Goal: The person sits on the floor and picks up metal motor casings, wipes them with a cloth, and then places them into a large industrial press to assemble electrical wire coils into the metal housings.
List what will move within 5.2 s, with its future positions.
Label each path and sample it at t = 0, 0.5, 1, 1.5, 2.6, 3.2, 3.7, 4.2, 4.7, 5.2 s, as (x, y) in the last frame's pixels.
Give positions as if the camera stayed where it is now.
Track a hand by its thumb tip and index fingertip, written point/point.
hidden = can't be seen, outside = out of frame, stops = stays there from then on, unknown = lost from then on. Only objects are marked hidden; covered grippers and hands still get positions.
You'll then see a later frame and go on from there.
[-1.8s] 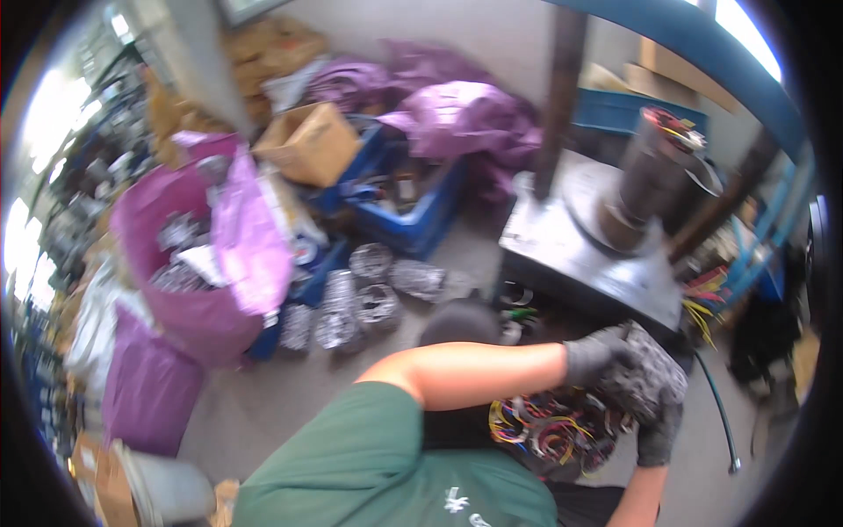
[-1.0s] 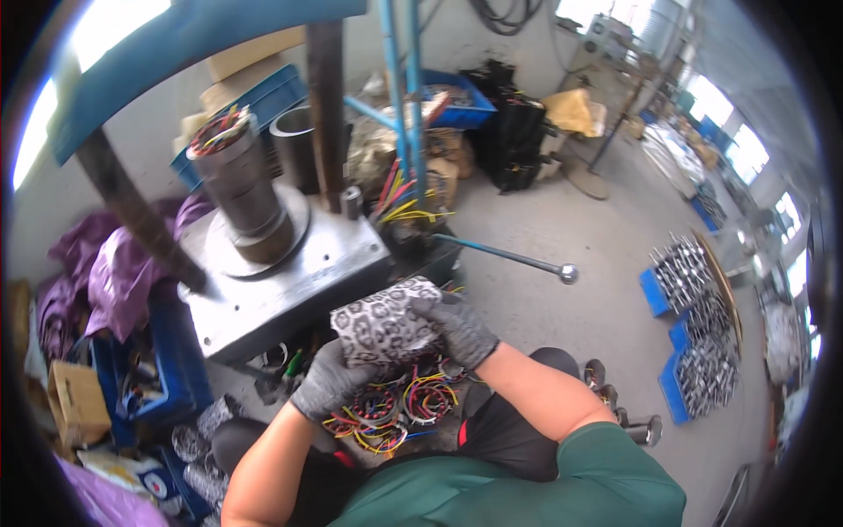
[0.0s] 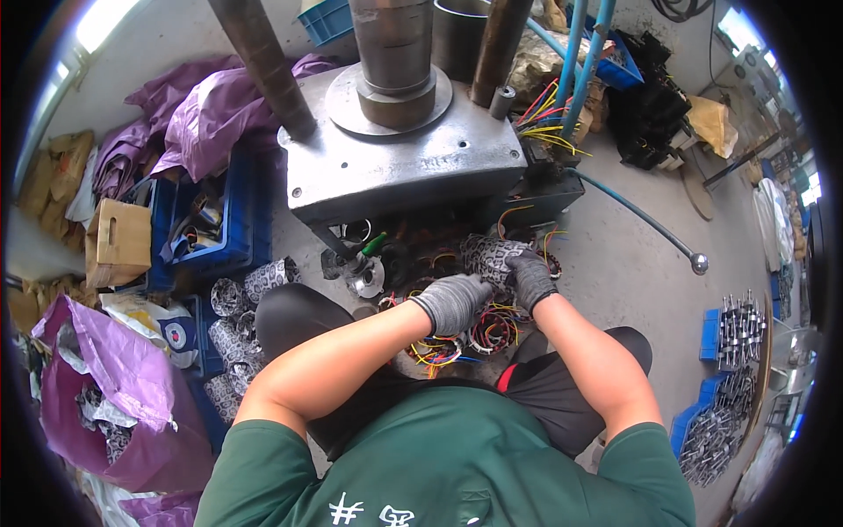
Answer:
steel motor casing: (498, 260) hidden hidden hidden (490, 240) stops
leopard-print wrapper: (498, 260) (514, 239) (512, 232) (538, 235) (568, 235) (538, 251) (572, 244) (543, 299) (541, 305) (568, 309)
steel motor casing: (271, 278) (271, 278) (271, 278) (271, 278) (280, 282) (314, 278) (208, 256) (490, 243) (505, 262) (530, 270)
leopard-print wrapper: (271, 278) (271, 278) (271, 278) (271, 278) (280, 282) (314, 278) (208, 256) (490, 243) (505, 262) (530, 270)
left hand: (474, 316)/(482, 293) (527, 276)/(534, 237) (521, 268)/(522, 224) (519, 245)/(515, 211) (268, 274)/(252, 282) (296, 289)/(298, 285) (188, 293)/(195, 263) (472, 260)/(463, 215) (489, 276)/(488, 231) (491, 325)/(499, 301)
right hand: (503, 261)/(500, 254) (531, 263)/(526, 244) (526, 247)/(500, 218) (534, 230)/(528, 213) (576, 220)/(561, 199) (553, 235)/(533, 211) (603, 223)/(563, 194) (564, 266)/(531, 241) (554, 269)/(532, 243) (587, 267)/(573, 247)

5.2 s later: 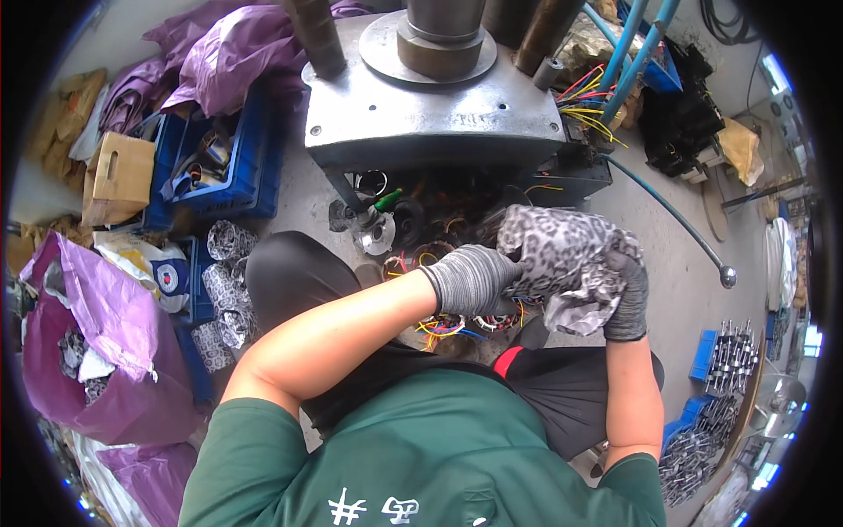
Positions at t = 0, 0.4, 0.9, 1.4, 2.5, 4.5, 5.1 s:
leopard-print wrapper: (589, 295) (614, 281) (611, 254) (604, 273) (554, 247) (43, 309) (87, 366)
steel motor casing: (553, 248) (556, 230) (583, 207) (558, 213) (492, 254) (506, 275) (506, 275)
leopard-print wrapper: (553, 248) (555, 230) (581, 207) (556, 216) (521, 212) (47, 303) (89, 363)
left hand: (507, 298)/(517, 274) (509, 231)/(509, 210) (536, 293)/(545, 284) (512, 219)/(503, 204) (496, 190)/(491, 171) (43, 340)/(34, 332) (86, 375)/(78, 376)
right hand: (615, 254)/(602, 231) (640, 243)/(627, 230) (644, 228)/(637, 223) (637, 239)/(631, 225) (547, 261)/(550, 222) (502, 224)/(486, 202) (506, 265)/(491, 250)

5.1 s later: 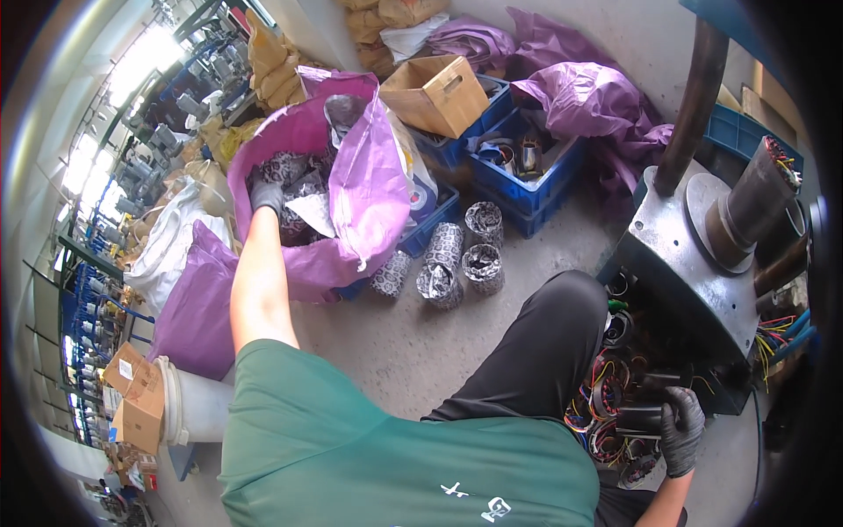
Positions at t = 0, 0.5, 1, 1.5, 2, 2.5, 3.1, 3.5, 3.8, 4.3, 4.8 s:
steel motor casing: (482, 269) (482, 269) (492, 274) (489, 270) (712, 286) (701, 395) (708, 396) (718, 404) (723, 449) (652, 456) (642, 456)
leopard-print wrapper: (482, 269) (482, 269) (492, 274) (489, 271) (713, 286) (696, 395) (704, 399) (715, 412) (718, 452) (652, 456) (697, 438)
left hand: (273, 177)/(262, 170) (449, 197)/(451, 183) (495, 277)/(487, 265) (473, 270)/(461, 260) (664, 298)/(679, 259) (690, 394)/(710, 370) (677, 418)/(697, 399) (676, 395)/(680, 385) (688, 369)/(678, 363) (684, 388)/(683, 381) (680, 390)/(683, 376)
right hand: (669, 409)/(672, 392) (688, 407)/(687, 399) (689, 403)/(692, 396) (683, 402)/(697, 381) (731, 408)/(729, 382) (715, 409)/(707, 392) (732, 413)/(719, 400) (738, 429)/(732, 413) (735, 458)/(735, 449) (646, 457)/(660, 449) (698, 461)/(702, 452)

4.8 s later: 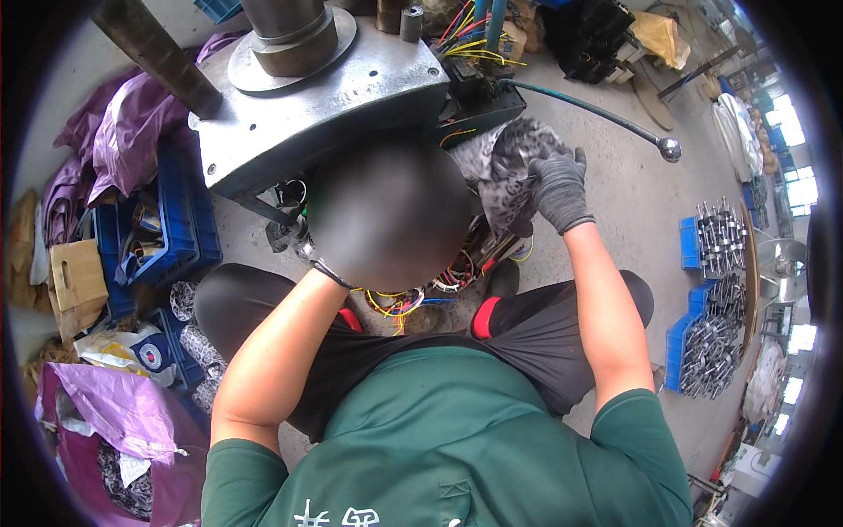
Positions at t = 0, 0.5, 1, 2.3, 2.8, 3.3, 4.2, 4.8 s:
steel motor casing: (438, 233) (438, 233) (438, 233) (438, 233) (438, 233) (438, 233) (448, 209) (423, 198)
leopard-print wrapper: (510, 171) (446, 227) (457, 183) (114, 429) (120, 422) hidden hidden hidden
large open purple sack: (121, 445) (121, 445) (121, 445) (120, 443) (128, 438) (126, 437) (91, 476) (91, 476)
left hand: (412, 195)/(400, 181) (442, 210)/(444, 178) (420, 176)/(438, 163) (130, 419)/(104, 409) (110, 425)/(102, 419) (126, 414)/(122, 408) (390, 187)/(385, 177) (407, 234)/(399, 184)
right hand: (540, 179)/(532, 172) (439, 203)/(452, 137) (473, 156)/(469, 128) (479, 192)/(463, 177) unknown

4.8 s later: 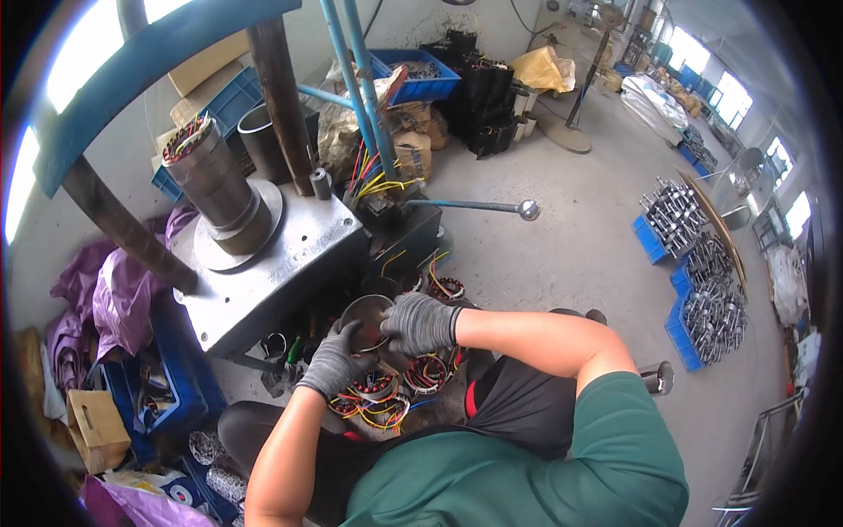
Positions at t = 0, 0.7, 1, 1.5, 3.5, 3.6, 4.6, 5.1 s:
steel motor casing: (370, 329) (298, 287) (232, 273) (136, 174) (175, 118) stops
blue lever with ball knob: (469, 206) (458, 190) (440, 158) (438, 161) (457, 181) (461, 183) (464, 238) (464, 234)
left hand: (374, 358)/(356, 320) (291, 332)/(278, 325) (246, 321)/(230, 321) (122, 212)/(120, 221) (176, 130)/(148, 130) (189, 152)/(165, 146) (267, 231)/(229, 218) (268, 226)/(231, 211)
right hand: (393, 345)/(396, 333) (502, 178)/(518, 153) (470, 105)/(490, 79) (454, 105)/(501, 81) (481, 133)/(478, 126) (484, 136)/(479, 127) (507, 301)/(521, 295) (512, 282)/(522, 271)

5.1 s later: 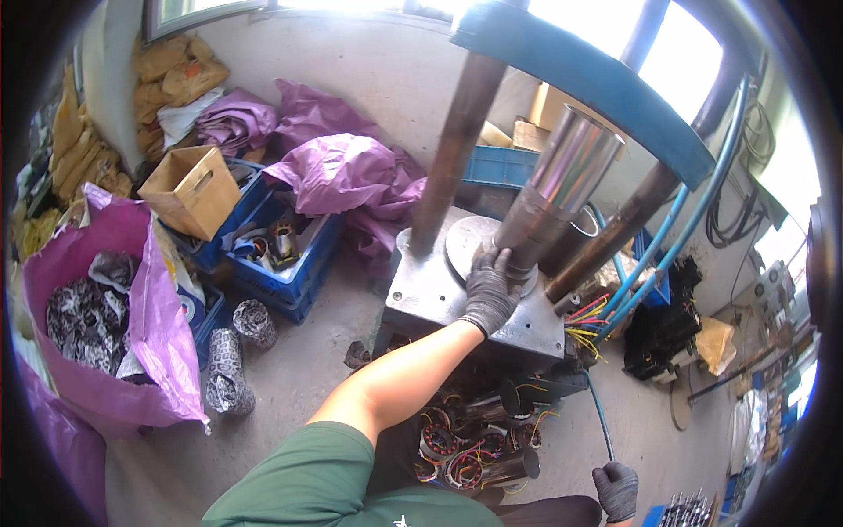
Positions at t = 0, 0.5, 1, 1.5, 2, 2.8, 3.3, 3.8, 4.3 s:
blue lever with ball knob: (601, 419) (612, 410) (606, 417) (611, 418) (646, 387) (606, 418) stops
left hand: (516, 286)/(508, 248) (514, 285)/(507, 248) (500, 294)/(501, 258) (492, 293)/(494, 257) (490, 290)/(494, 255) (493, 284)/(499, 253) (494, 288)/(499, 256) stops
right hand: (596, 473)/(605, 471) (624, 454)/(621, 446) (603, 469)/(599, 463) (604, 467)/(601, 460) (677, 367)/(687, 355) (596, 475)/(596, 474) (605, 466)/(608, 466) stops

